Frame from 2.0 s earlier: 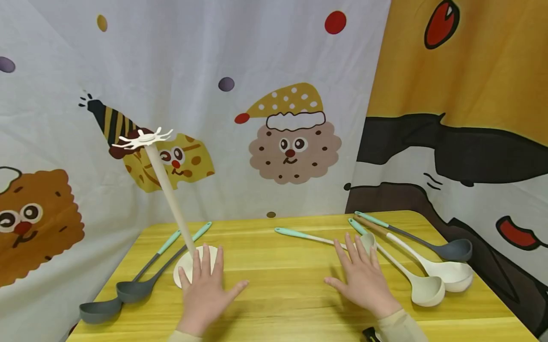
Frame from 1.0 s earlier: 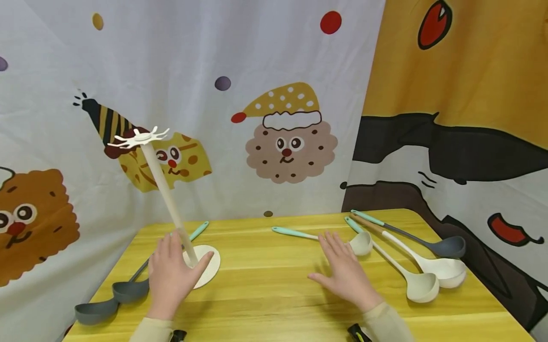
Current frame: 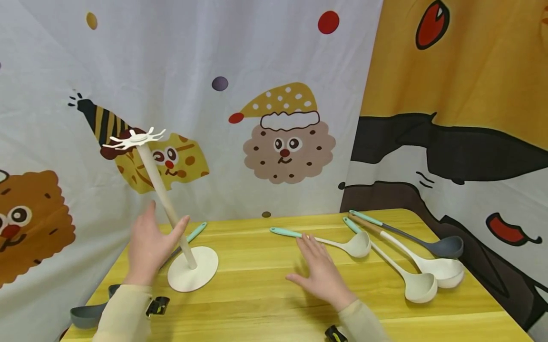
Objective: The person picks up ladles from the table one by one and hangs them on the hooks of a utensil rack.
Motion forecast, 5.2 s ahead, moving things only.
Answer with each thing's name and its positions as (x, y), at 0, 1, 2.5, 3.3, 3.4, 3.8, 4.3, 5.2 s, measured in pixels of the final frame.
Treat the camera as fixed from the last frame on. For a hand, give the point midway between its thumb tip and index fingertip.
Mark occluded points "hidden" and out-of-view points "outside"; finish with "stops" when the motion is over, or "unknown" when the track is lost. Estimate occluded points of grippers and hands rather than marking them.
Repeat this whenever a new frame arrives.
white utensil rack with hooks: (167, 205) (169, 206) (189, 203) (223, 204) (228, 204) (247, 201) (260, 201) (271, 206)
left hand: (173, 212) (163, 177) (184, 179) (223, 177) (229, 176) (250, 174) (264, 174) (278, 179)

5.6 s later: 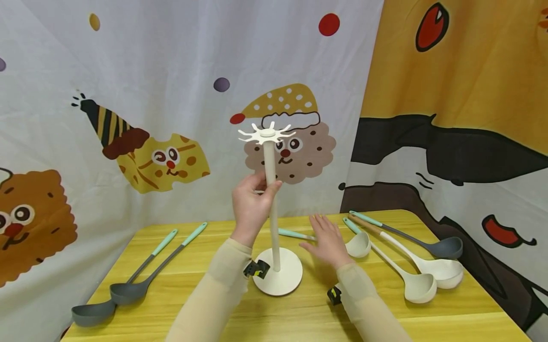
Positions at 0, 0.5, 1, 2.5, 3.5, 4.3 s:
right hand: (307, 230) (306, 228) (304, 229) (308, 238) (313, 243) (314, 242)

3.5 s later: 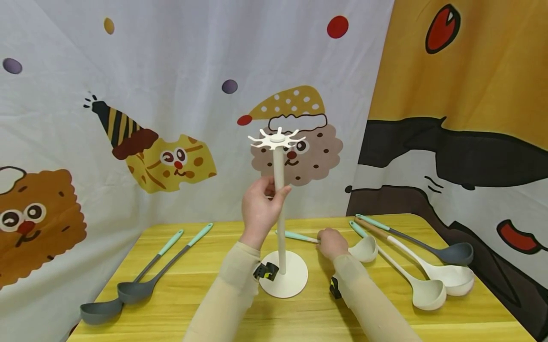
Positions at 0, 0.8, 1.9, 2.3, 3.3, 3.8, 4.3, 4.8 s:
cream ladle with mint handle: (322, 242) (322, 242) (322, 243) (321, 240) (315, 230) (317, 221) (315, 217) (317, 211)
right hand: (319, 246) (320, 245) (319, 245) (315, 241) (313, 230) (316, 223) (316, 219) (318, 213)

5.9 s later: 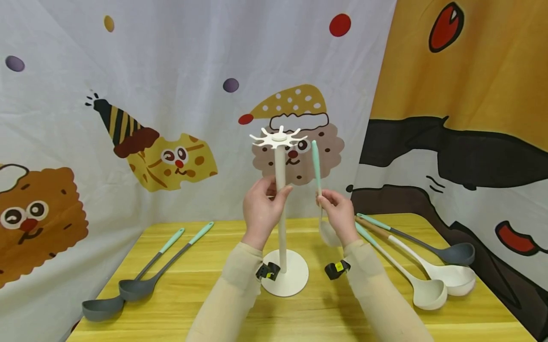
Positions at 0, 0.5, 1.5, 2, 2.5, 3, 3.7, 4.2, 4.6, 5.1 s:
cream ladle with mint handle: (320, 194) (318, 189) (312, 184) (309, 182) (306, 183) (304, 184) (302, 186) (300, 188) stops
right hand: (319, 195) (318, 189) (312, 182) (309, 182) (306, 183) (303, 185) (301, 187) (300, 190) stops

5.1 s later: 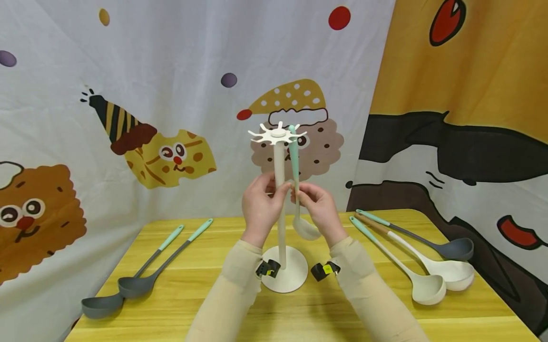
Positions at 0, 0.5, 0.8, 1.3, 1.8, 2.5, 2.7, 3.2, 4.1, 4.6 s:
right hand: (296, 189) (295, 191) (295, 190) (295, 193) (296, 196) (300, 201) (301, 204) (306, 212) (315, 223) (325, 231)

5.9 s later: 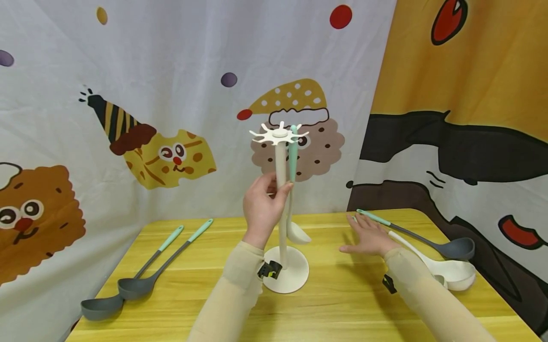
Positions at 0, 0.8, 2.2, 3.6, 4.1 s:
right hand: (345, 232) (352, 233) (360, 229) (373, 247) (374, 248)

